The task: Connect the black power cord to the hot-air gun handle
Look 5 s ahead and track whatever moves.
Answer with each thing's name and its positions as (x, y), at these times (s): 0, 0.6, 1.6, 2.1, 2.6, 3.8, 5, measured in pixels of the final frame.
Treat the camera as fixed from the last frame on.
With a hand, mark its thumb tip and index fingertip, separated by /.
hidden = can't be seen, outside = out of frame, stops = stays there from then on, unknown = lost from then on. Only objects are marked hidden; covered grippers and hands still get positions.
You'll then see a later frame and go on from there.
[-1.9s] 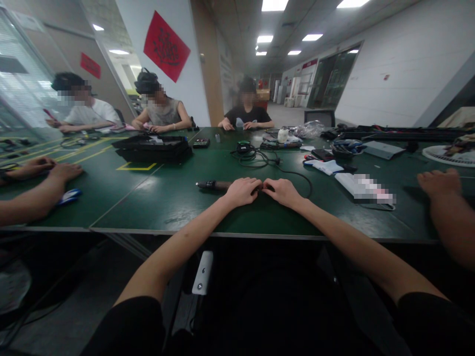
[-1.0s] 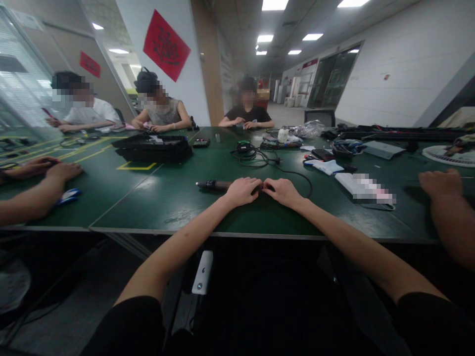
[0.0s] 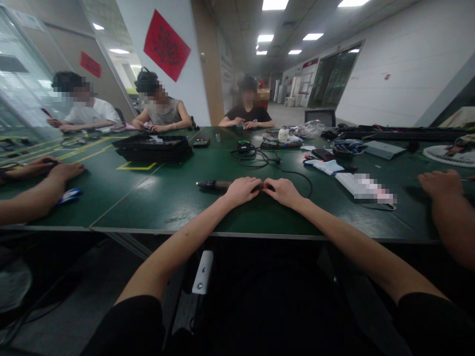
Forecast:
black and brown hot-air gun handle: (226, 186) (227, 185) (228, 186) (229, 186) (229, 185) (154, 178) (231, 205)
black power cord: (301, 174) (300, 174) (298, 171) (298, 171) (298, 171) (228, 176) (302, 174)
small white controller: (203, 272) (203, 272) (201, 276) (205, 279) (211, 284) (215, 274) hidden
left hand: (259, 191)/(260, 187) (260, 190)/(260, 187) (262, 188)/(261, 186) (262, 188)/(261, 186) (265, 192)/(269, 185) (161, 165)/(158, 172) (248, 195)/(247, 197)
right hand: (265, 189)/(265, 188) (264, 189)/(265, 188) (203, 279)/(204, 272) unknown

